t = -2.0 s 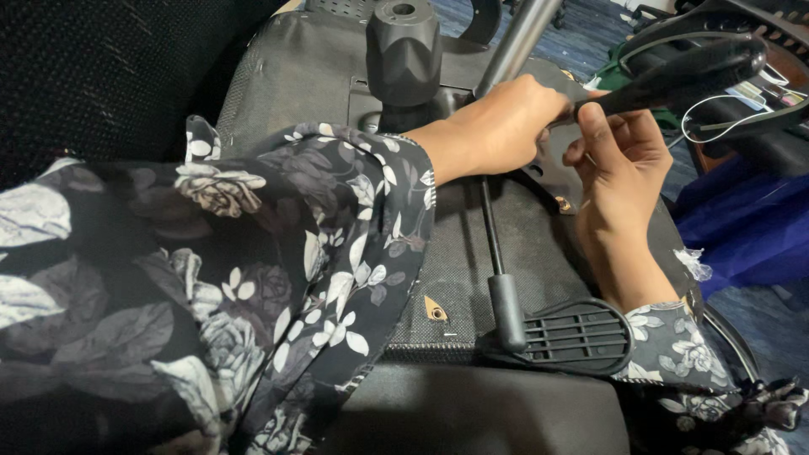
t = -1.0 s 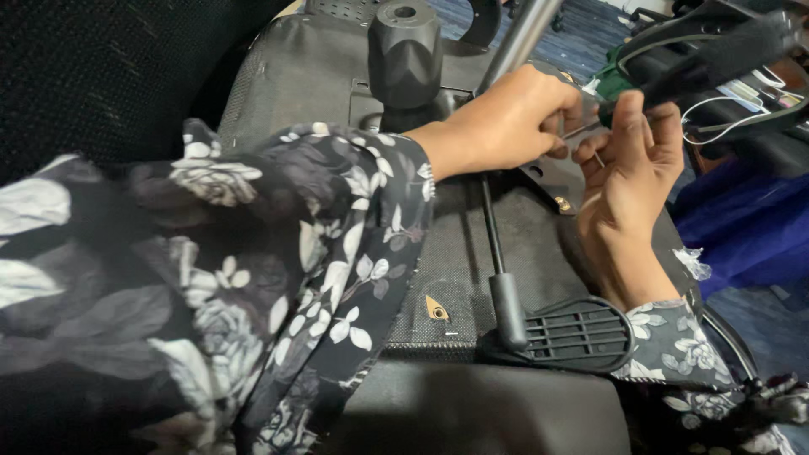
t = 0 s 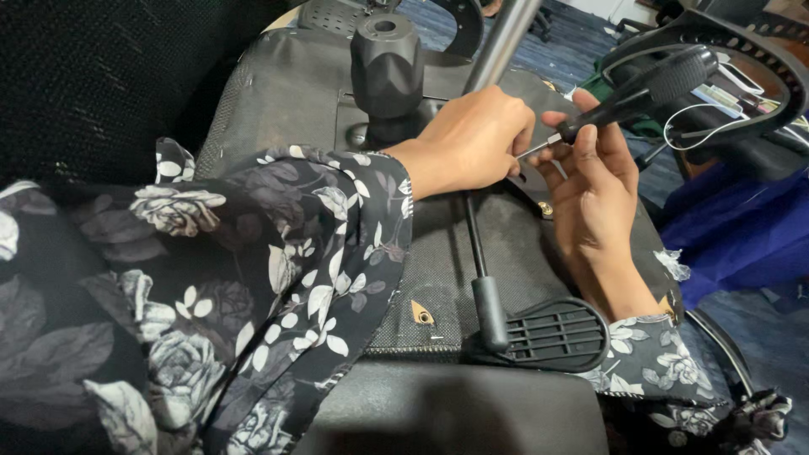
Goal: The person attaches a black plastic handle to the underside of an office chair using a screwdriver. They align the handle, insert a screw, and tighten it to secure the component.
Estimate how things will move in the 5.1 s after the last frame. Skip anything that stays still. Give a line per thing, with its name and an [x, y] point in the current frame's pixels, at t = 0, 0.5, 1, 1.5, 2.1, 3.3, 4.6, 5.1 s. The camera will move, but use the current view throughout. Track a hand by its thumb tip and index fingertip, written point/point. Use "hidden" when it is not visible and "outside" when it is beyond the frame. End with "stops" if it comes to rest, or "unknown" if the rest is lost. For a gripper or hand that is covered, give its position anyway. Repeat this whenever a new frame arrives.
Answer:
black-handled screwdriver: [626, 104] [622, 112] [634, 95] [627, 72] [637, 95] [628, 94] [635, 113] [638, 111]
left hand: [513, 169]/[509, 153] [516, 172]/[513, 156] [526, 166]/[521, 148] [528, 153]/[529, 145] [526, 157]/[526, 150] [536, 163]/[537, 129] [539, 155]/[541, 138] [542, 157]/[540, 144]
right hand: [590, 130]/[579, 102] [574, 140]/[580, 105] [581, 130]/[598, 96] [579, 125]/[579, 88] [596, 129]/[577, 96] [570, 138]/[580, 115] [589, 143]/[581, 101] [581, 140]/[571, 110]

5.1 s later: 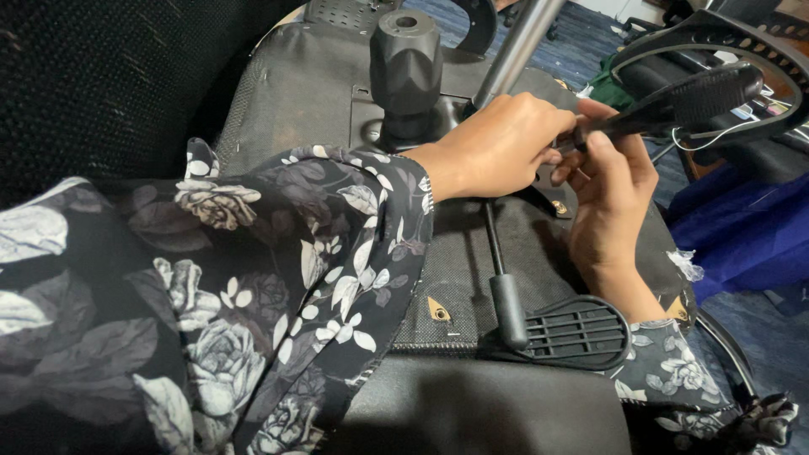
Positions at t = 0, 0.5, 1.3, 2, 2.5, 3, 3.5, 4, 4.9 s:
black-handled screwdriver: [657, 111] [655, 106] [643, 78] [651, 94] [650, 105] [655, 106] [649, 113] [648, 99] [647, 122]
left hand: [556, 156]/[555, 142] [555, 159]/[552, 133] [557, 147]/[550, 125] [545, 173]/[540, 143] [537, 162]/[536, 156] [544, 167]/[533, 152] [540, 159]/[548, 158] [535, 168]/[537, 156] [530, 172]/[521, 158]
right hand: [598, 140]/[588, 109] [569, 141]/[594, 115] [567, 139]/[586, 116] [562, 146]/[599, 125] [601, 151]/[578, 104] [573, 143]/[600, 111] [598, 144]/[581, 118] [588, 129]/[588, 120] [581, 137]/[582, 130]

